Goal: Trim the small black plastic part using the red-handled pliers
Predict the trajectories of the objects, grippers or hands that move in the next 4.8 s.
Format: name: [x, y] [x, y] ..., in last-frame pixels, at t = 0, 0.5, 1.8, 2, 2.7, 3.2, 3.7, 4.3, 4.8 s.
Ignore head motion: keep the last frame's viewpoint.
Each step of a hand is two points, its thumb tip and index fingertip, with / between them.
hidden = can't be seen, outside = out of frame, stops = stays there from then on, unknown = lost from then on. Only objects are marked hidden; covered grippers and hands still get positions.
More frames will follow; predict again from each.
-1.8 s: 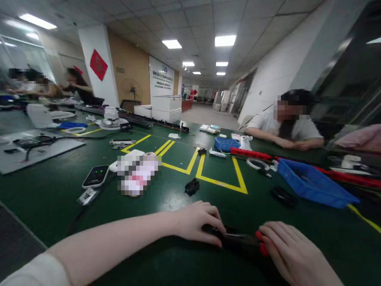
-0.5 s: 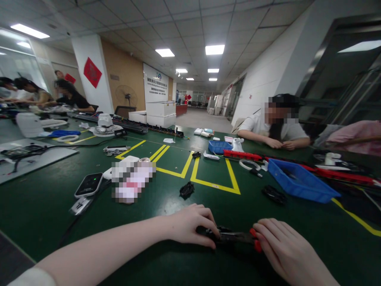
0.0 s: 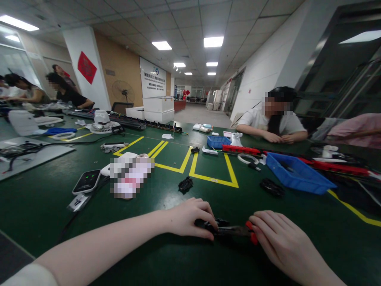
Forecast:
left hand: [213, 244]/[217, 231] [212, 242]/[217, 230] [212, 233]/[217, 226] [212, 233]/[217, 226] [210, 237]/[216, 229] [211, 238]/[215, 228] [211, 235]/[216, 228] [210, 237]/[217, 230] [211, 239]/[218, 233]
right hand: [257, 227]/[247, 220] [254, 226]/[247, 222] [243, 234]/[246, 222] [243, 234]/[245, 221] [242, 237]/[245, 228] stops

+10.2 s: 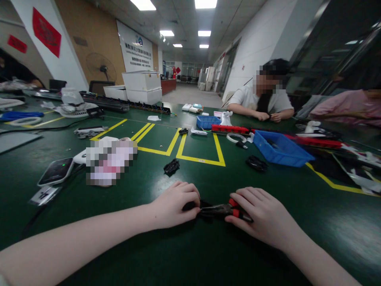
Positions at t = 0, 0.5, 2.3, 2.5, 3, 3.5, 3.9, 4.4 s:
red-handled pliers: [231, 210] [232, 211] [236, 207] [236, 207] [241, 207] [243, 205] [244, 205] [246, 205]
small black plastic part: [198, 207] [201, 207] hidden [202, 204] [208, 201] [207, 200] [199, 199] [201, 203]
right hand: [228, 214]/[231, 198] [227, 214]/[232, 203] [237, 217]/[231, 195] [244, 221]/[234, 187] [255, 218]/[245, 193] [253, 214]/[246, 188] [251, 214]/[246, 190] [253, 210]/[251, 188]

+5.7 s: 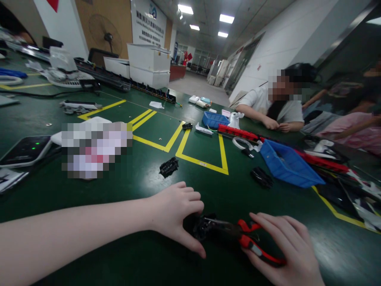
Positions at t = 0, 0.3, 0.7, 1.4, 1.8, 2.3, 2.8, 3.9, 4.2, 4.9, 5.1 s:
red-handled pliers: [243, 234] [250, 244] [251, 247] [256, 242] [258, 239] [249, 237] [245, 235] stops
small black plastic part: [201, 226] [207, 229] [210, 233] [214, 226] [203, 224] [198, 222] stops
left hand: [203, 259]/[196, 217] [202, 259]/[224, 222] [199, 239]/[226, 229] [200, 240]/[220, 230] [201, 245]/[199, 227] [203, 240]/[206, 218] [204, 242]/[209, 218] [203, 244]/[211, 219] [203, 243]/[210, 218] [204, 241]/[208, 220] [201, 243]/[206, 221]
right hand: [251, 237]/[251, 216] [257, 243]/[256, 222] [257, 246]/[256, 224] [263, 242]/[264, 220] [266, 240]/[267, 218] [255, 241]/[255, 216] [251, 243]/[248, 217] [251, 248]/[250, 222] [248, 248]/[249, 223] [255, 246]/[246, 221] [254, 247]/[245, 223]

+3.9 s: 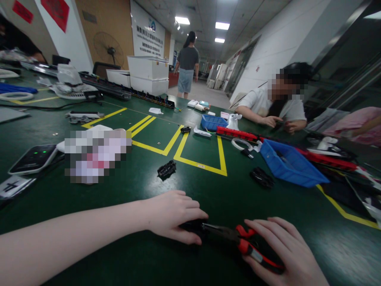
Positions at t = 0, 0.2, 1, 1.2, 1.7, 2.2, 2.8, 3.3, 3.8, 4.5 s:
left hand: [199, 245]/[207, 220] [198, 244]/[207, 219] [199, 242]/[204, 221] [197, 244]/[203, 222] [195, 248]/[202, 220] [197, 243]/[207, 216] [197, 248]/[205, 226] [195, 246]/[202, 229] [195, 244]/[205, 231] [200, 231]/[202, 229]

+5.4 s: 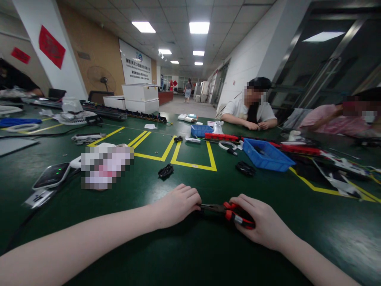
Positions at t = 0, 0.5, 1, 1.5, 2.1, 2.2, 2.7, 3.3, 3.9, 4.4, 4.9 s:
red-handled pliers: [228, 211] [230, 210] [236, 208] [231, 215] stops
left hand: [199, 207]/[199, 206] [199, 208]/[199, 209] [200, 220]/[201, 212] [199, 221]/[201, 211] [199, 228]/[200, 210] [199, 228]/[200, 211] [200, 226]/[204, 199] [203, 226]/[189, 208] [197, 225]/[183, 208] [199, 225]/[193, 207] [199, 223]/[191, 208]
right hand: [237, 219]/[229, 204] [237, 216]/[231, 198] [245, 211]/[237, 193] [235, 217]/[232, 198] [234, 216]/[230, 198] [233, 216]/[229, 198] [233, 218]/[230, 202] [233, 219]/[230, 203] [232, 223]/[229, 206] [231, 222]/[227, 205] [231, 219]/[228, 203]

